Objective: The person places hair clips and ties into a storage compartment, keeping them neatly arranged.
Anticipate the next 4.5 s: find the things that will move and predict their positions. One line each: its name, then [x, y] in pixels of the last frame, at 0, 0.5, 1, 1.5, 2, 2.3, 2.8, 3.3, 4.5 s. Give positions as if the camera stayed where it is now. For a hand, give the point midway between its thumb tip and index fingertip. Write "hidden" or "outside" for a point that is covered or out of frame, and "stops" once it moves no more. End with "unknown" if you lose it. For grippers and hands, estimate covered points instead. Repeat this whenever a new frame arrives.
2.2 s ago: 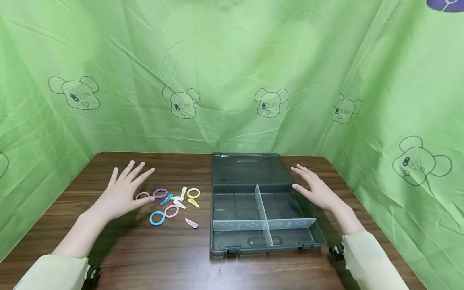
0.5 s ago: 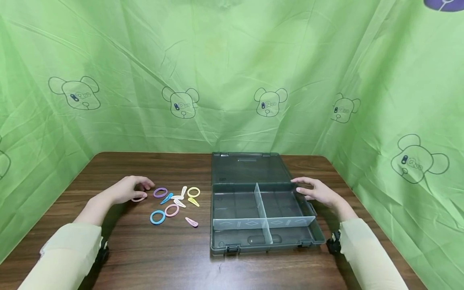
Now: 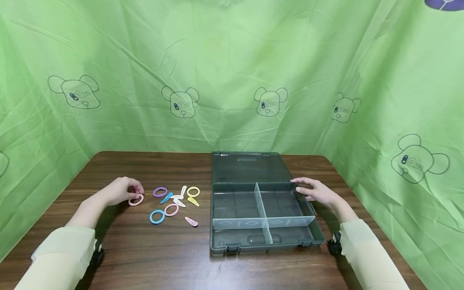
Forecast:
light pink hair tie: [136, 199] [140, 198] [149, 189] [166, 181] [191, 177] [207, 176] [231, 175] [253, 179] [270, 204]
left hand: [137, 197] [139, 195] [147, 186] [165, 177] [192, 172] [208, 172] [232, 170] [254, 174] [275, 202]

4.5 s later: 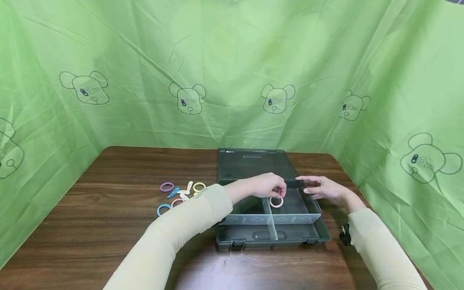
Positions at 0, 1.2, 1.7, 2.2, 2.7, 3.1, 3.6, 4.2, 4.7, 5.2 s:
light pink hair tie: [276, 201] [275, 213] stops
left hand: [281, 199] [281, 208] [280, 199] [271, 199] [255, 196] [237, 193] [207, 186] [176, 181] [165, 179] [164, 183]

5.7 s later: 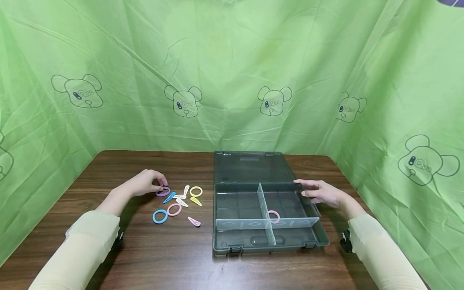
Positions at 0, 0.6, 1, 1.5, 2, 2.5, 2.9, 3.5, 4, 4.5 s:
purple hair tie: [163, 192] [162, 192] [162, 193] [164, 191] [169, 185] [179, 179] [190, 177] [208, 172] [226, 169] [250, 171]
left hand: [161, 189] [160, 190] [160, 191] [161, 187] [166, 182] [178, 176] [189, 173] [206, 168] [224, 164] [248, 166]

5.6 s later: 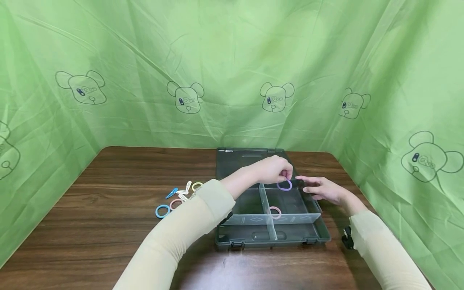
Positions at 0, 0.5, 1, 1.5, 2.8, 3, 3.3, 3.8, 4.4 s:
purple hair tie: [284, 184] [289, 196] [290, 207] [288, 213] stops
left hand: [287, 180] [292, 192] [292, 205] [291, 210] [285, 192] [279, 189] [268, 188] [242, 186] [203, 187]

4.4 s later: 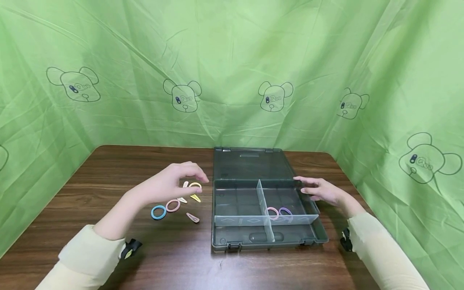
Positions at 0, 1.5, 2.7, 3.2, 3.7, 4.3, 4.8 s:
blue hair tie: [158, 212] [159, 212] [160, 208] [175, 194] [200, 181] [229, 174] [252, 168]
left hand: [201, 189] [158, 210] [159, 203] [173, 188] [198, 174] [227, 167] [250, 161]

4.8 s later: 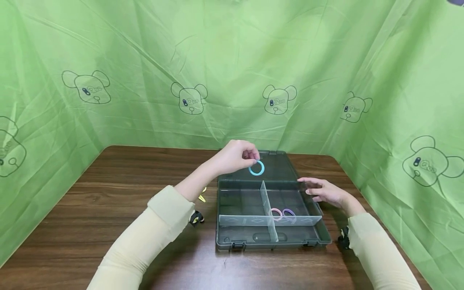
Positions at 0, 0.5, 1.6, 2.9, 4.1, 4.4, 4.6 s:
blue hair tie: [257, 168] [280, 170] [302, 206] [301, 213] stops
left hand: [254, 162] [279, 164] [302, 202] [305, 208] [281, 204] [264, 208] [253, 207]

